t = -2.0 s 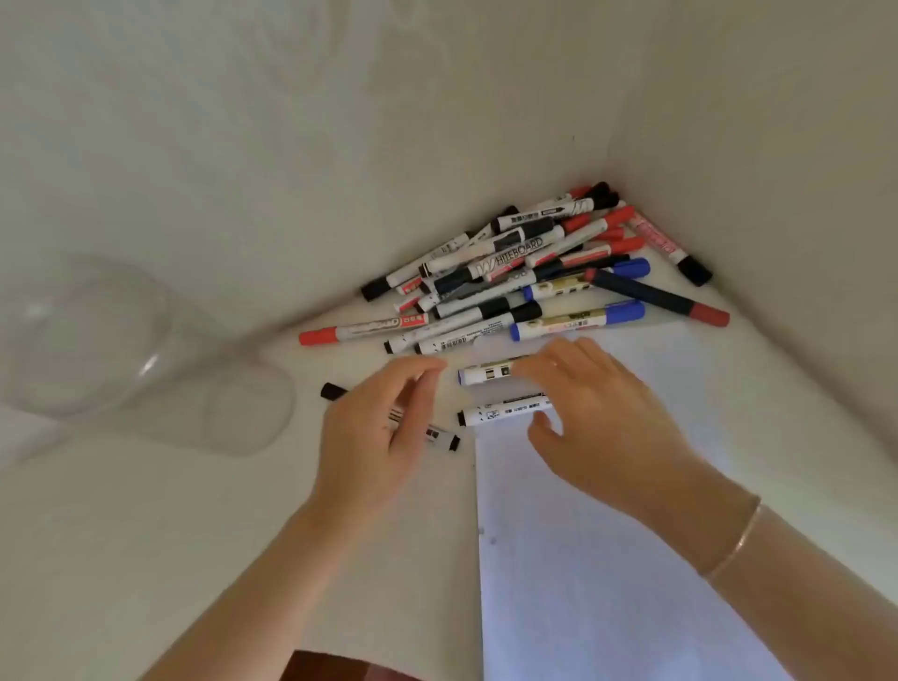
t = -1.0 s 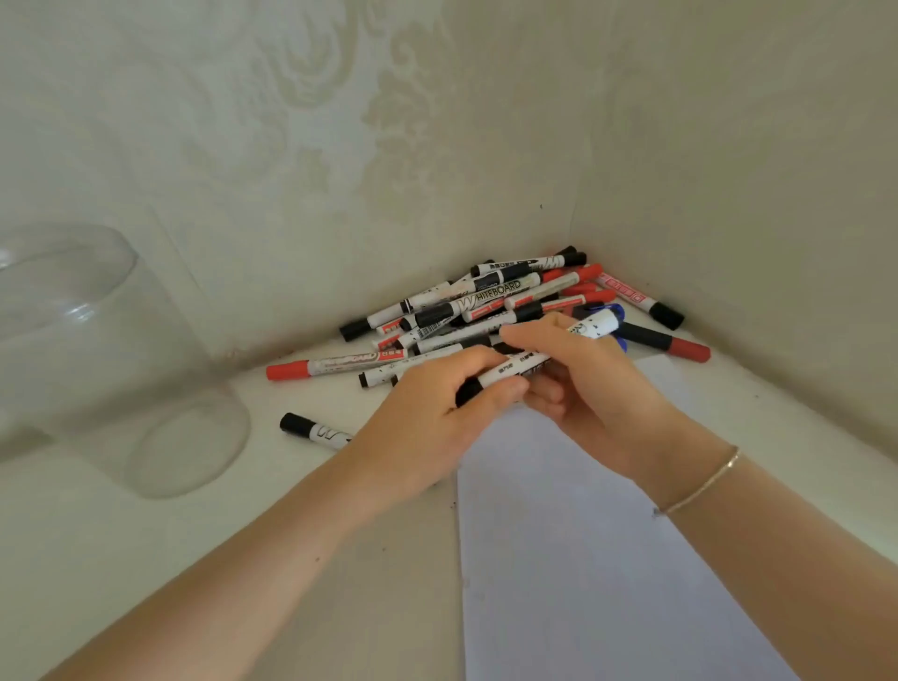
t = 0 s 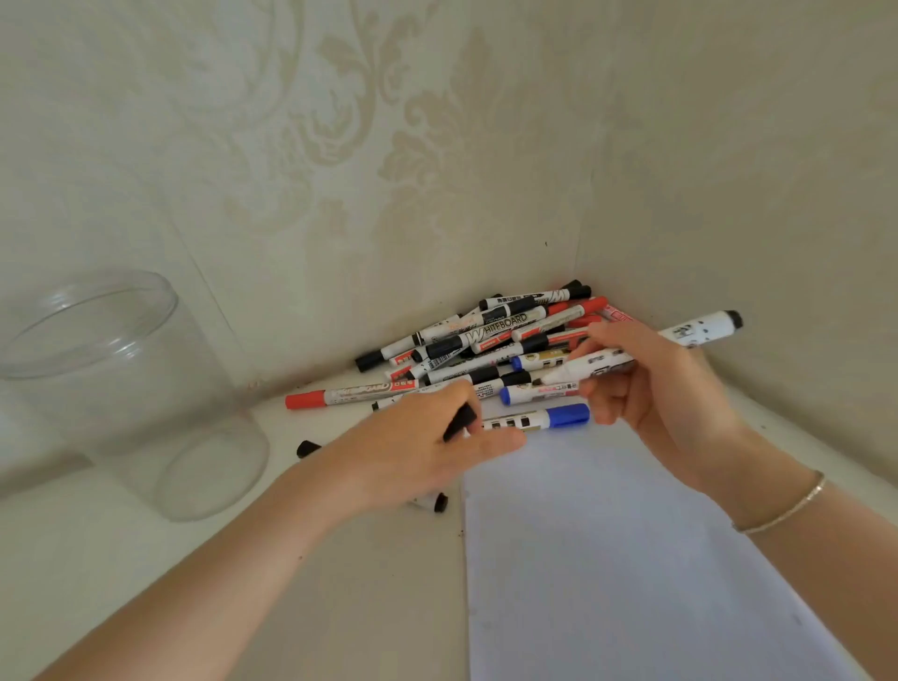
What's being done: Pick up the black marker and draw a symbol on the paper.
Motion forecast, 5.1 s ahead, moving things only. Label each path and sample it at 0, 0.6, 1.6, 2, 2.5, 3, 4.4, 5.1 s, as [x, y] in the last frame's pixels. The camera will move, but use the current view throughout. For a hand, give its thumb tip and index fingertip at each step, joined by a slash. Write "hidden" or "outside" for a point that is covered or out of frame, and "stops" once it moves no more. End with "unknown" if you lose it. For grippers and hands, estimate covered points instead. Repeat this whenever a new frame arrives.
black whiteboard marker: [638, 351] [651, 364] [556, 320] [591, 308] [579, 368] [565, 371] [563, 374] [576, 369]
blue marker with gold label: [526, 420] [526, 420] [603, 305] [606, 317] [610, 333] stops
blue marker with gold label: [550, 390] [550, 390] [543, 358] [557, 350] stops
blue marker with gold label: [554, 358] [554, 358] [523, 323] stops
left hand: [524, 432]/[474, 439] [539, 501]/[548, 477] [531, 540]/[544, 420] [553, 528]/[534, 404] [521, 520]/[520, 415] [514, 516]/[494, 421] [515, 506]/[495, 428] [512, 510]/[493, 433]
right hand: [588, 325]/[574, 360] [593, 337]/[578, 341] [551, 342]/[527, 306] [565, 277]/[537, 294] [513, 369]/[532, 376] [515, 374]/[520, 389] [515, 383]/[525, 396] [530, 373]/[538, 388]

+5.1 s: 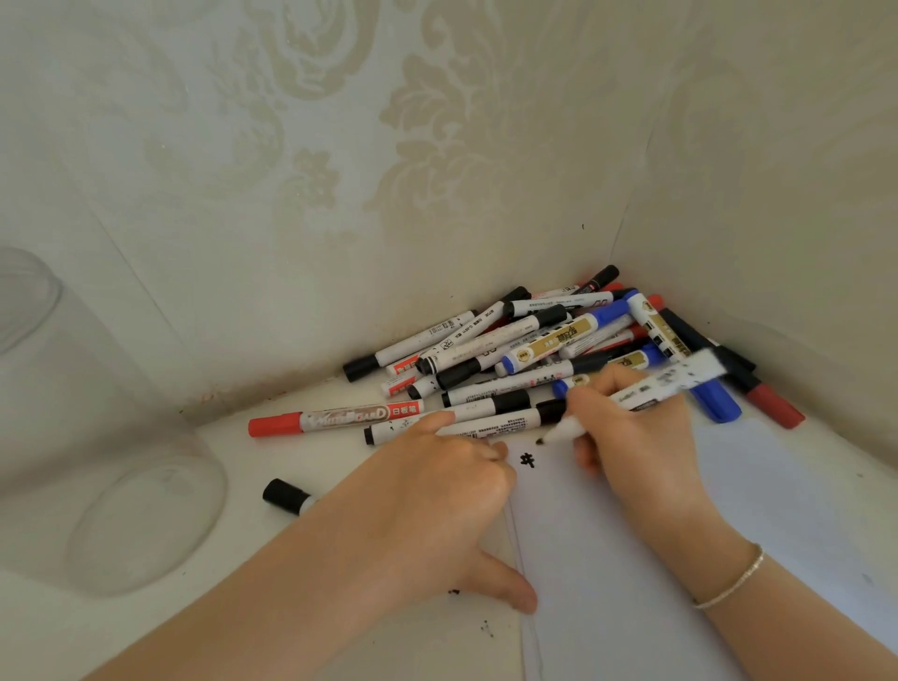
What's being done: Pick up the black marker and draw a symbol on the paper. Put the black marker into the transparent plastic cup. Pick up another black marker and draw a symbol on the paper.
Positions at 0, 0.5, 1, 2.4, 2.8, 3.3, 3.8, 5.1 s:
black whiteboard marker: [631, 396] [720, 366] [646, 385] [485, 328] hidden outside [54, 494] [54, 494]
black whiteboard marker: [305, 504] [305, 504] [305, 504] [305, 504] [305, 504] [280, 456] [276, 343] [698, 337]
left hand: [554, 593]/[519, 471] [410, 403]/[433, 393] [493, 445]/[478, 439] [423, 222]/[375, 294] unknown
right hand: [569, 397]/[578, 416] [646, 311]/[638, 314] [579, 364]/[585, 395] [533, 290]/[609, 368] [217, 342]/[264, 360] [234, 432]/[253, 404] [284, 355]/[234, 340] [572, 348]/[627, 363]

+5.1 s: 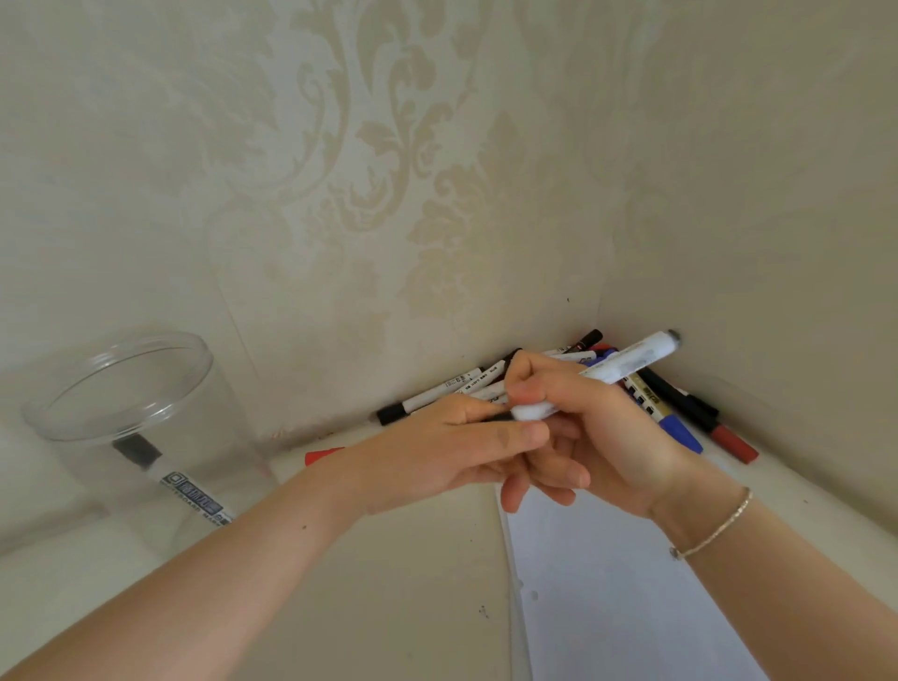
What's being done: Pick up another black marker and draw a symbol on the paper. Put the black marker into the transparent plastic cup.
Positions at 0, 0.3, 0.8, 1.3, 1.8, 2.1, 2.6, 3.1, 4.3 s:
black whiteboard marker: [589, 379] [650, 349] [596, 425] [595, 425] [597, 427] [600, 427] [582, 431] [561, 442] [472, 372]
left hand: [549, 423]/[553, 462] [531, 451]/[495, 464] [534, 522]/[505, 490] [532, 522]/[506, 493] [533, 521]/[507, 491] [533, 521]/[507, 491] [519, 488]/[484, 500] [516, 490]/[484, 508] [444, 319]/[416, 378]
right hand: [524, 389]/[562, 398] [577, 357]/[601, 374] [542, 438]/[558, 450] [547, 441]/[568, 455] [544, 443]/[561, 458] [545, 440]/[562, 456] [519, 420]/[526, 438] [515, 421]/[524, 451] [508, 355]/[538, 376]

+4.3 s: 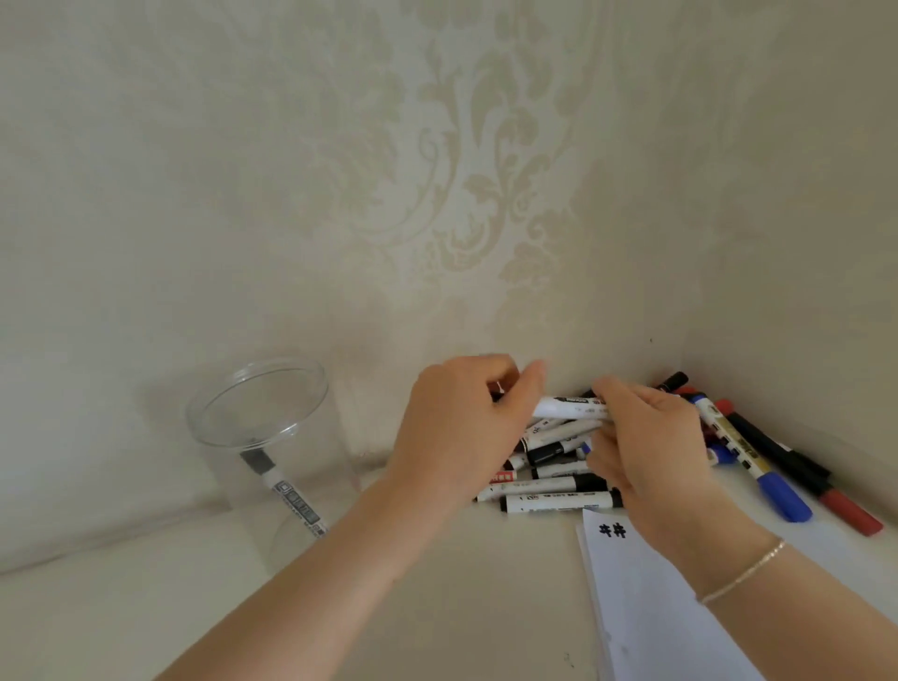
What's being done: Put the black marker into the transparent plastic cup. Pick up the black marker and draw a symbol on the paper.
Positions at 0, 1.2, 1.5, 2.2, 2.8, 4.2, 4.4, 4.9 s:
black whiteboard marker: [564, 409] [300, 479] [326, 469] stops
black whiteboard marker: [561, 501] [413, 404] [451, 350] [601, 332] [717, 479] [699, 481] [703, 477] [689, 491]
left hand: [543, 357]/[515, 412] [294, 434]/[294, 444] [330, 286]/[311, 312] [534, 397]/[541, 470] [616, 544]/[589, 517] [631, 564]/[592, 517] stops
right hand: [597, 394]/[632, 418] [403, 395]/[403, 383] [448, 319]/[461, 315] [525, 341]/[569, 371] [632, 473]/[659, 485] [648, 478]/[655, 486] [650, 478]/[658, 488] [641, 458]/[637, 476]

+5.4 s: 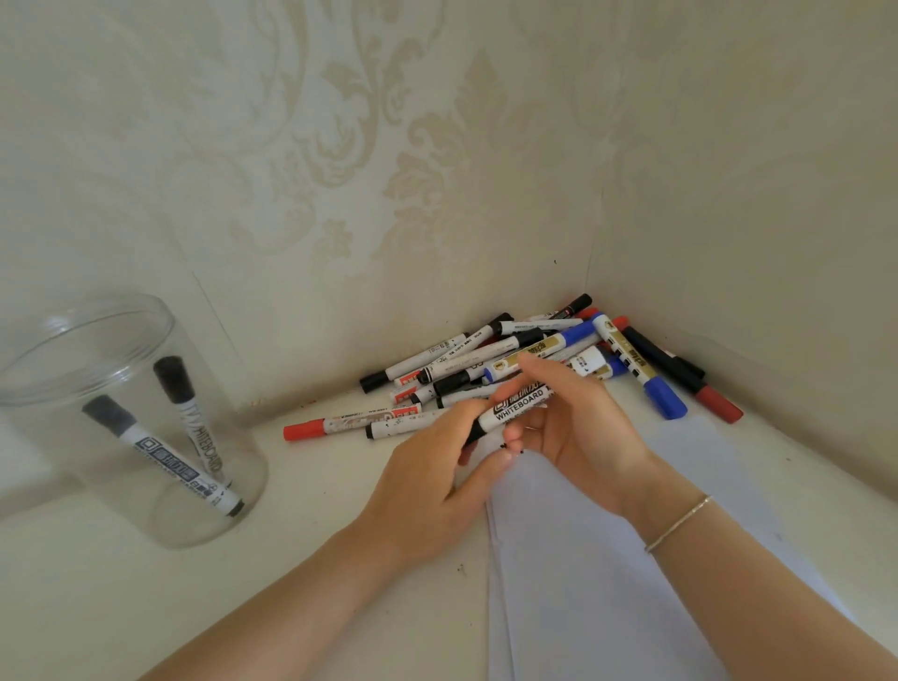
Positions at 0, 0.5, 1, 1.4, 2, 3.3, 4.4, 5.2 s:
black whiteboard marker: [533, 396] [431, 269] [272, 281] [56, 293] [170, 422] [177, 447] stops
black whiteboard marker: [424, 420] [424, 420] [424, 420] [424, 420] [317, 360] [628, 308] [601, 387] [596, 385]
left hand: [513, 444]/[515, 424] [363, 276]/[370, 342] [236, 191]/[158, 191] [49, 183]/[6, 203] [143, 359]/[148, 384] [562, 337]/[512, 397] [538, 504]/[537, 479] [534, 503]/[536, 477]
right hand: [513, 361]/[490, 394] [475, 188]/[502, 230] [350, 295]/[334, 352] [397, 405]/[386, 383] [312, 337]/[303, 333] [560, 299]/[585, 329] [555, 393]/[570, 400] [549, 395]/[558, 398]

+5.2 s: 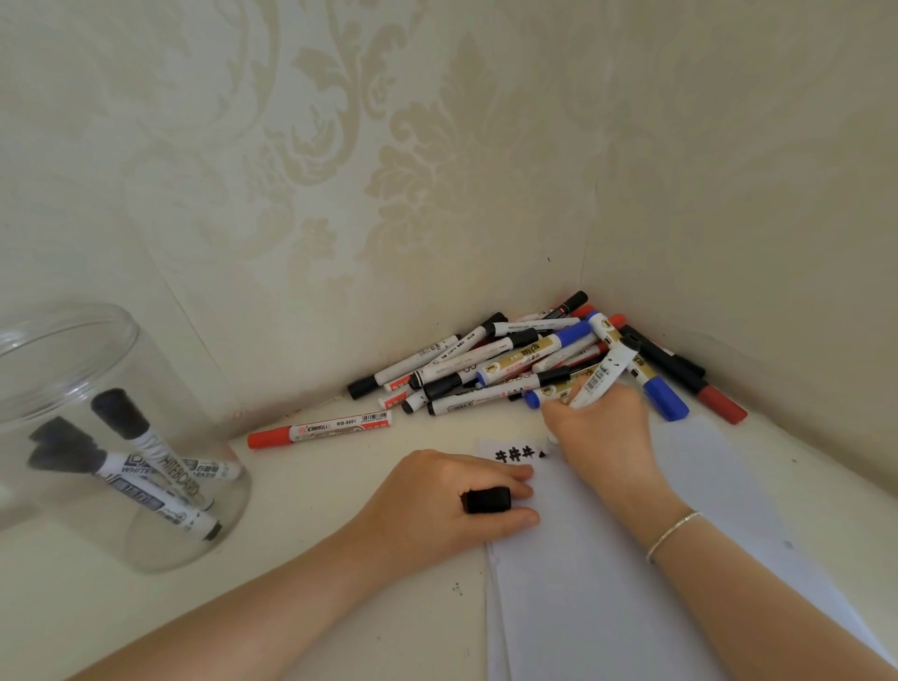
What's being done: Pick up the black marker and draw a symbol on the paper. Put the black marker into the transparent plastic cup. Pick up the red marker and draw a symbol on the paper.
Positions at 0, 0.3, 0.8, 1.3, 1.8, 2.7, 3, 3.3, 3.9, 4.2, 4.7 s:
black whiteboard marker: [595, 388] [600, 387] [652, 380] [604, 366] [549, 391] [227, 222] outside [17, 352] [135, 471] hidden hidden
red whiteboard marker: [320, 428] [320, 428] [320, 428] [320, 428] [320, 428] [320, 428] [320, 428] [308, 427] [266, 352] [335, 369] [469, 327]
left hand: [534, 515]/[536, 486] [536, 517]/[535, 487] [525, 492]/[519, 477] [495, 444]/[490, 455] [508, 452]/[497, 460] [136, 158]/[137, 266] outside [13, 255]/outside [121, 235]/[157, 250] [273, 376]/[305, 341] [452, 355]/[448, 405]
right hand: [546, 398]/[556, 401] [553, 398]/[561, 408] [585, 357]/[592, 376] [549, 343]/[560, 371] [498, 374]/[512, 386] [228, 183]/[213, 227] [281, 359]/[298, 363] [332, 416]/[310, 399] [265, 348]/[271, 348] [328, 372]/[319, 372] [410, 334]/[448, 346]

